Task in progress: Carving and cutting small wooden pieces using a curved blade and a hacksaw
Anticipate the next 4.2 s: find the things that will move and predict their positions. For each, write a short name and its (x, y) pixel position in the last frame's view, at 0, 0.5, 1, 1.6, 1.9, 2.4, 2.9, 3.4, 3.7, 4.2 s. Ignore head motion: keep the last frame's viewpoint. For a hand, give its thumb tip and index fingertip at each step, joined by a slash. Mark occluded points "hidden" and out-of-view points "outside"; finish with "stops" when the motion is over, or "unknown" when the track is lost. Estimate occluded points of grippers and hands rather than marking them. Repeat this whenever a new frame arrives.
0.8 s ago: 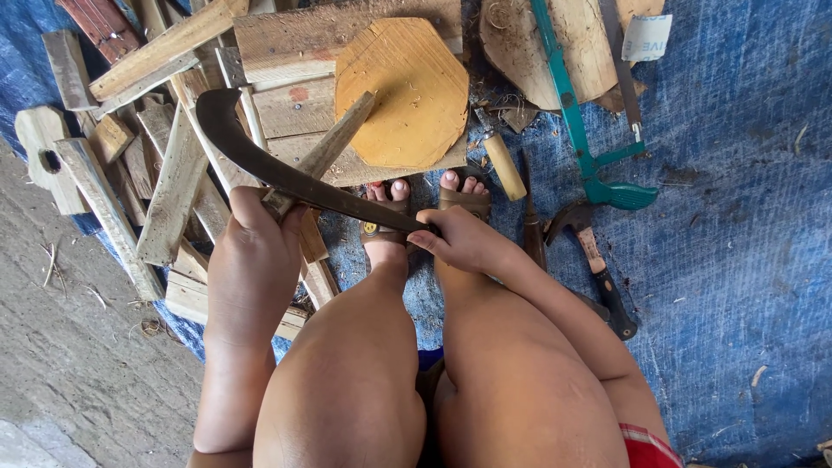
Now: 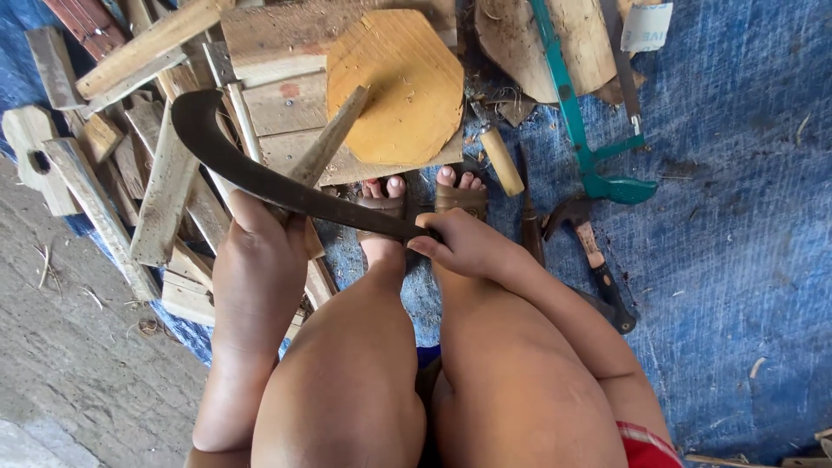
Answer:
dark curved billhook blade: (289, 194) (284, 182) (264, 171) (279, 172) (275, 175) (285, 158) (339, 135) (284, 157) (323, 147) (309, 165)
left hand: (301, 212)/(262, 216) (294, 207)/(254, 213) (294, 202)/(263, 200) (300, 208)/(270, 203) (292, 205)/(260, 201) (298, 202)/(259, 198) (306, 202)/(265, 192) (316, 201)/(268, 193) (313, 198)/(277, 195) (309, 201)/(275, 196)
right hand: (407, 232)/(434, 246) (400, 228)/(421, 237) (391, 220)/(412, 225) (405, 224)/(424, 233) (405, 227)/(423, 238) (406, 206)/(418, 222) (421, 197)/(434, 225) (413, 218)/(433, 241) (422, 210)/(441, 238) (424, 220)/(445, 245)

